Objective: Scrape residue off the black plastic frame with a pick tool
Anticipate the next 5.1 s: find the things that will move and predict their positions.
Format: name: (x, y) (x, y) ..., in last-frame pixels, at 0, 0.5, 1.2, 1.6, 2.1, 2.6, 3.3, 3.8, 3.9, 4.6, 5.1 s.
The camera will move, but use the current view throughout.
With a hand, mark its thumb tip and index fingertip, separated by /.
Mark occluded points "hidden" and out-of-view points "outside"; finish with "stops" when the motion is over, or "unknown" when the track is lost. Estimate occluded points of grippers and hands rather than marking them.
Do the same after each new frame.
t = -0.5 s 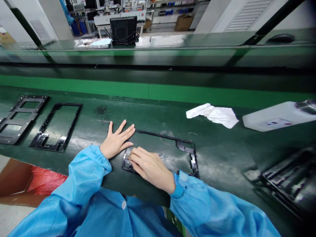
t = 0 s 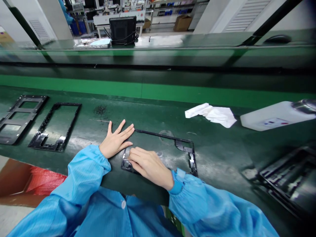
small metal pick tool: (128, 158) (128, 157) (128, 156) (135, 145) (130, 152) (132, 150) (128, 161) stops
right hand: (129, 160)/(132, 164) (129, 158)/(132, 162) (131, 156)/(132, 159) (138, 147)/(135, 145) (134, 152)/(133, 154) (135, 151)/(133, 151) (131, 162)/(133, 165) stops

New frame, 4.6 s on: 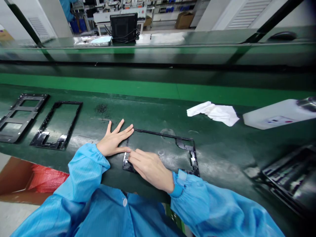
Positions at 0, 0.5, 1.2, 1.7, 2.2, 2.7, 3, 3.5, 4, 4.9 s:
small metal pick tool: (128, 159) (129, 159) (129, 159) (128, 159) (128, 161) (137, 145) (135, 145) (130, 154) stops
right hand: (131, 161)/(132, 165) (131, 161)/(132, 164) (132, 160)/(134, 163) (131, 160)/(132, 163) (130, 162)/(133, 167) (141, 146)/(139, 147) (141, 147)/(138, 146) (133, 156)/(134, 159) stops

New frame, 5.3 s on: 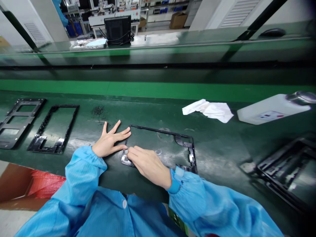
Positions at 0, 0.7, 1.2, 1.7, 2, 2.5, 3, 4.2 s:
small metal pick tool: (127, 155) (128, 155) (128, 155) (127, 155) (128, 157) (128, 158) (132, 146) (129, 154)
right hand: (130, 158)/(129, 160) (130, 157)/(130, 160) (130, 157)/(130, 158) (128, 156)/(131, 160) (129, 157)/(132, 161) (130, 160)/(131, 163) (137, 145)/(136, 147) (131, 155)/(131, 158)

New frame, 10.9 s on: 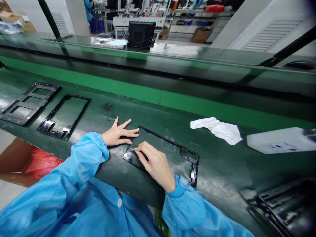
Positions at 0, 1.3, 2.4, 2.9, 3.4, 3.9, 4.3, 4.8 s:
small metal pick tool: (133, 150) (132, 155) (130, 154) (130, 153) (131, 154) stops
right hand: (139, 151)/(136, 152) (136, 155)/(134, 157) (133, 156)/(132, 159) (133, 155)/(132, 158) (134, 154)/(132, 157) (134, 155)/(133, 157) (133, 156)/(132, 157) (133, 157)/(132, 159)

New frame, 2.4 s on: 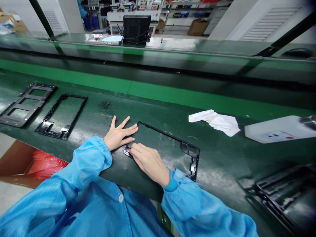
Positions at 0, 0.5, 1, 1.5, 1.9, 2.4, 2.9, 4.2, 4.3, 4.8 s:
small metal pick tool: (129, 151) (129, 150) (130, 150) (129, 150) (129, 151) (129, 153) (132, 154) (140, 141) (140, 141) (133, 151)
left hand: (134, 138)/(139, 128) (133, 138)/(139, 128) (134, 138)/(139, 128) (133, 138)/(139, 128) (133, 138)/(139, 128) (133, 138)/(139, 128) (133, 138)/(139, 128) (138, 139)/(137, 141) (139, 141)/(135, 143) (132, 135)/(134, 123)
right hand: (132, 152)/(131, 156) (132, 152)/(131, 155) (133, 151)/(132, 154) (133, 152)/(132, 153) (132, 152)/(131, 154) (132, 153)/(131, 156) (135, 154)/(137, 158) (143, 142)/(141, 143) (143, 143)/(141, 142) (135, 152)/(133, 153)

